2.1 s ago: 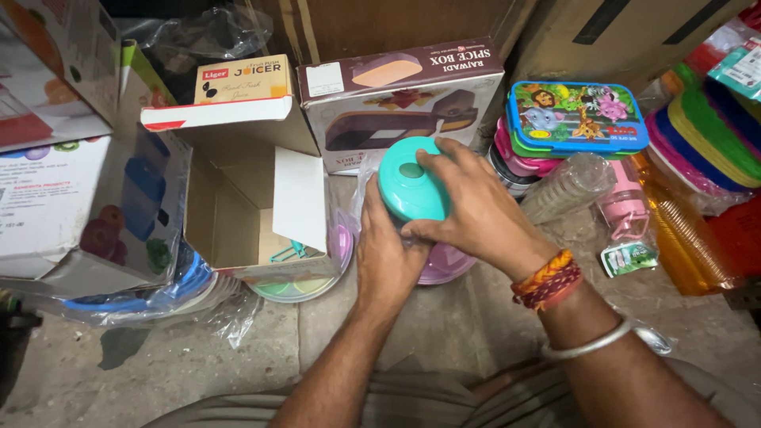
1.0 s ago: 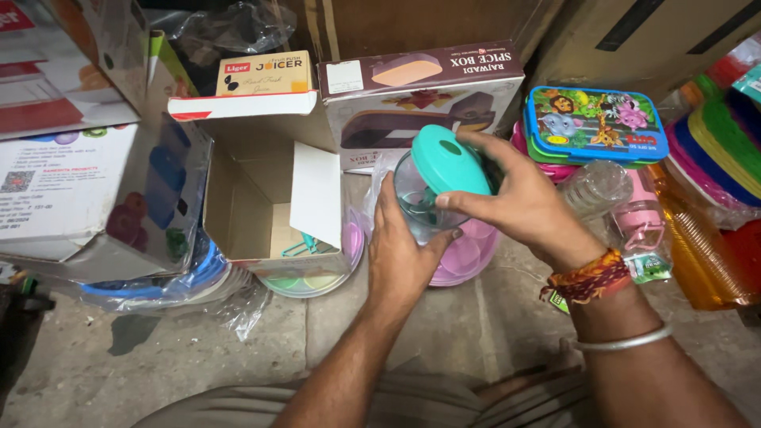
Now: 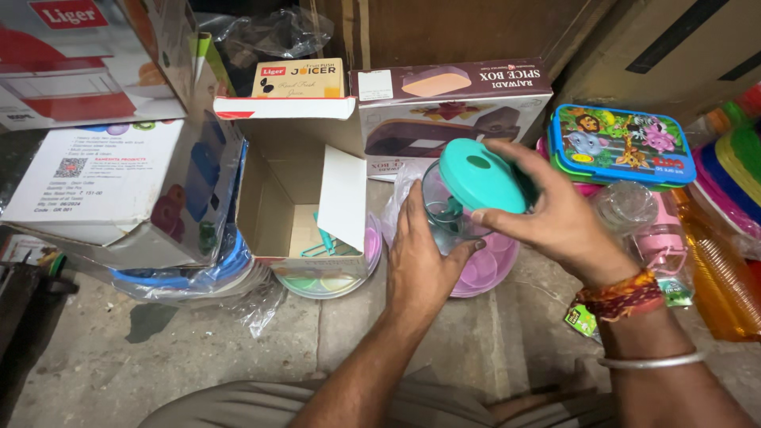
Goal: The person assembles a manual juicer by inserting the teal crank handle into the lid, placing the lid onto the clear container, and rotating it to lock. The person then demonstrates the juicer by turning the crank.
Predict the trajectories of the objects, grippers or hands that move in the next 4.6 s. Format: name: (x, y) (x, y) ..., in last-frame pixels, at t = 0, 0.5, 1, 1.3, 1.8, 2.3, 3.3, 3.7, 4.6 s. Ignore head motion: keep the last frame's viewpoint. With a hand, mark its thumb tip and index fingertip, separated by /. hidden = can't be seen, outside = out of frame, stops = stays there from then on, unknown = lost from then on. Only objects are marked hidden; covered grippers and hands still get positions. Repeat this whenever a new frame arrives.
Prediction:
teal chopper lid with pull cord: (483, 178) (467, 186) (466, 187) (467, 188) (467, 187) (465, 189) (467, 195) (464, 195) (462, 191)
clear chopper container with teal blade shaft: (452, 214) (448, 223) (448, 227) stops
left hand: (480, 245)/(411, 180) (469, 243)/(410, 180) (471, 245)/(413, 180) (472, 244)/(414, 179) (473, 246)/(413, 181) (470, 245)/(414, 181) (473, 243)/(413, 180) (471, 244)/(413, 179) (464, 246)/(413, 181)
right hand: (478, 219)/(486, 145) (461, 235)/(469, 163) (458, 235)/(467, 166) (459, 237)/(465, 167) (458, 237)/(466, 166) (454, 242)/(463, 170) (468, 240)/(467, 176) (462, 238)/(467, 183) (455, 234)/(468, 181)

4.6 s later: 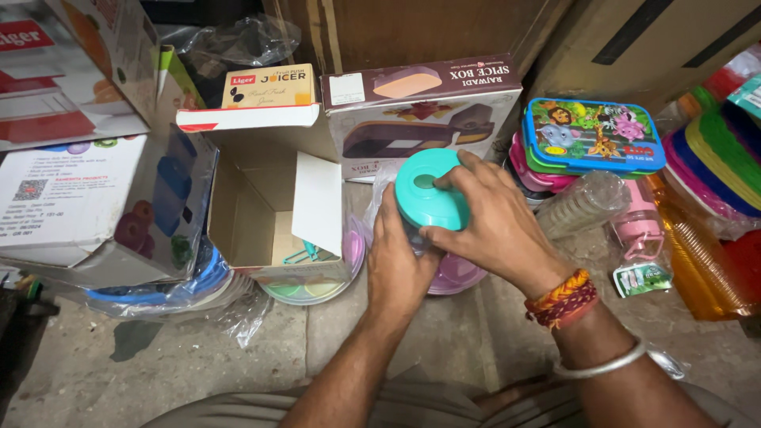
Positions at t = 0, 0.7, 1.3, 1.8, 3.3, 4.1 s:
teal chopper lid with pull cord: (434, 190) (478, 165) (499, 158) (502, 167) (507, 185) (498, 181)
clear chopper container with teal blade shaft: (421, 231) (442, 197) (452, 191) (455, 194) (461, 204) (450, 201)
left hand: (441, 244)/(387, 183) (422, 227)/(396, 183) (414, 191)/(412, 172) (442, 207)/(415, 171) (475, 251)/(432, 174) (454, 226)/(412, 175)
right hand: (429, 233)/(439, 180) (460, 197)/(497, 156) (531, 161)/(513, 152) (526, 167)/(490, 135) (520, 156)/(485, 155) (501, 194)/(491, 135)

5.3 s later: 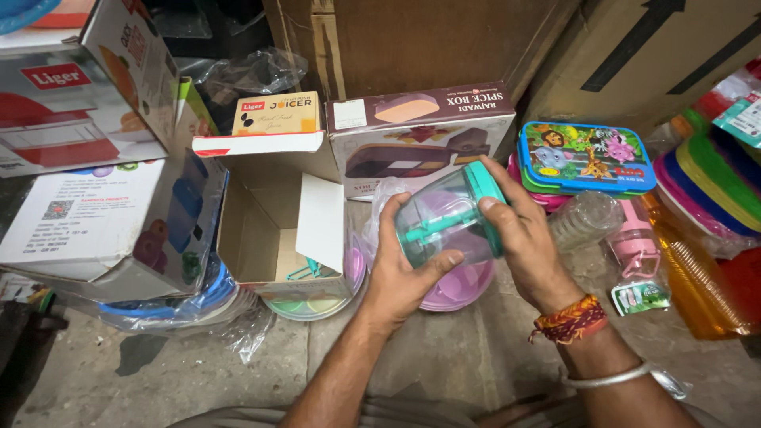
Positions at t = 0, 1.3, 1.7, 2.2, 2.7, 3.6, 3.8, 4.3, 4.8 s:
teal chopper lid with pull cord: (487, 204) (482, 206) (482, 211) (463, 201) (453, 200) (436, 213) (405, 200) (415, 199) (456, 201)
clear chopper container with teal blade shaft: (444, 221) (443, 228) (445, 231) (432, 235) (438, 246) (429, 253) (404, 245) (413, 246) (451, 249)
left hand: (461, 256)/(407, 190) (389, 214)/(407, 203) (392, 214)/(416, 213) (376, 212)/(441, 223) (384, 206)/(419, 205) (407, 214)/(390, 204) (374, 206)/(383, 202) (385, 204)/(390, 199) (408, 210)/(426, 212)
right hand: (486, 205)/(479, 164) (490, 198)/(472, 162) (489, 201)/(473, 163) (502, 182)/(467, 165) (454, 265)/(473, 164) (493, 218)/(484, 194) (548, 198)/(538, 181) (538, 195)/(533, 174) (500, 193)/(493, 183)

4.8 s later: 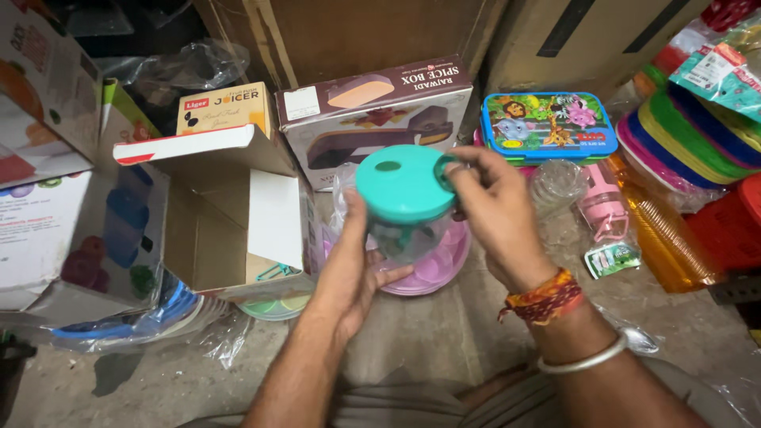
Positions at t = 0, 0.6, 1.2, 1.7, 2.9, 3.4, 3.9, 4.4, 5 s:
teal chopper lid with pull cord: (407, 182) (403, 187) (399, 184) (392, 178) (380, 174) (384, 178) (412, 185) (393, 178) (395, 183)
clear chopper container with teal blade shaft: (407, 232) (417, 241) (400, 239) (396, 236) (386, 230) (388, 232) (410, 243) (399, 234) (399, 240)
left hand: (353, 196)/(380, 196) (429, 243)/(353, 194) (407, 238)/(355, 177) (400, 232)/(343, 174) (384, 227)/(341, 168) (386, 224)/(347, 172) (416, 247)/(366, 169) (403, 232)/(351, 169) (405, 240)/(348, 175)
right hand: (449, 168)/(443, 159) (448, 166)/(439, 166) (453, 159)/(442, 170) (533, 119)/(502, 153) (538, 119)/(509, 161) (575, 115)/(541, 159) (483, 140)/(452, 173) (443, 168)/(434, 167) (568, 117)/(537, 161)

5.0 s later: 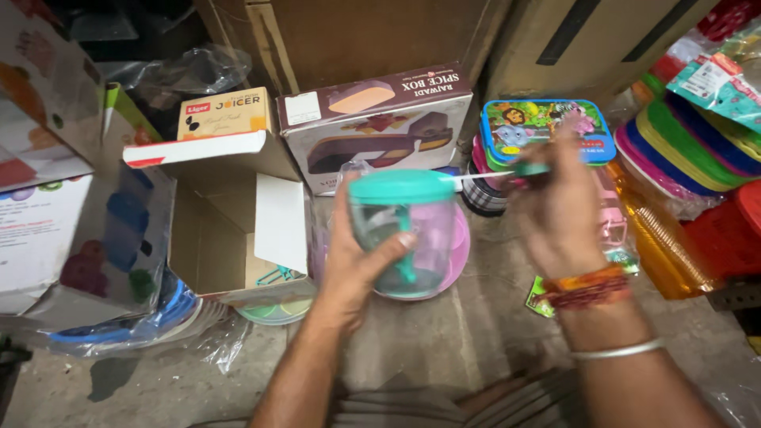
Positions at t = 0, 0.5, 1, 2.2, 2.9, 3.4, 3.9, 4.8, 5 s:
teal chopper lid with pull cord: (402, 187) (384, 177) (413, 192) (446, 201) (452, 194) (459, 199) (449, 203) (477, 158) (495, 149)
clear chopper container with teal blade shaft: (404, 244) (393, 233) (407, 239) (408, 235) (409, 223) (410, 221) (408, 232) (435, 202) (449, 187)
left hand: (411, 244)/(355, 178) (400, 228)/(341, 170) (440, 258)/(349, 167) (361, 205)/(375, 195) (345, 211)/(393, 205) (408, 235)/(375, 190) (358, 195)/(411, 210) (436, 243)/(384, 179) (387, 217)/(365, 203)
right hand: (574, 124)/(543, 168) (582, 119)/(554, 154) (488, 149)/(457, 151) (441, 196)/(425, 159) (449, 197)/(435, 149) (469, 171)/(443, 156) (444, 217)/(434, 152) (465, 171)/(457, 144) (468, 165)/(502, 122)

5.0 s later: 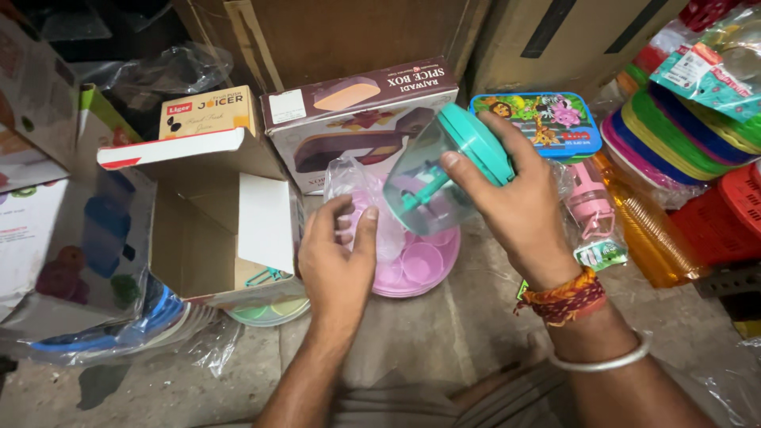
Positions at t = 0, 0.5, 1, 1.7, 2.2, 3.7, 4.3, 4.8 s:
teal chopper lid with pull cord: (477, 145) (476, 144) (497, 128) (439, 162) (420, 177) (384, 204) (385, 200) (393, 209)
clear chopper container with teal blade shaft: (433, 184) (432, 182) (439, 164) (398, 205) (402, 220) (383, 247) (385, 245) (391, 255)
thin clear plastic bag: (359, 200) (364, 208) (393, 243) (410, 272) (406, 269) (410, 245) (410, 246) (396, 257)
left hand: (373, 217)/(350, 203) (382, 243)/(367, 224) (380, 260)/(379, 239) (363, 242)/(352, 230) (366, 232)/(357, 225) (342, 206)/(367, 196) (343, 202)/(350, 197) (343, 209)/(353, 213)
right hand: (450, 162)/(483, 119) (446, 165)/(492, 115) (484, 141)/(484, 107) (423, 179)/(432, 146) (400, 213)/(428, 145) (451, 172)/(442, 168) (443, 188)/(433, 192) (426, 192)/(427, 197)

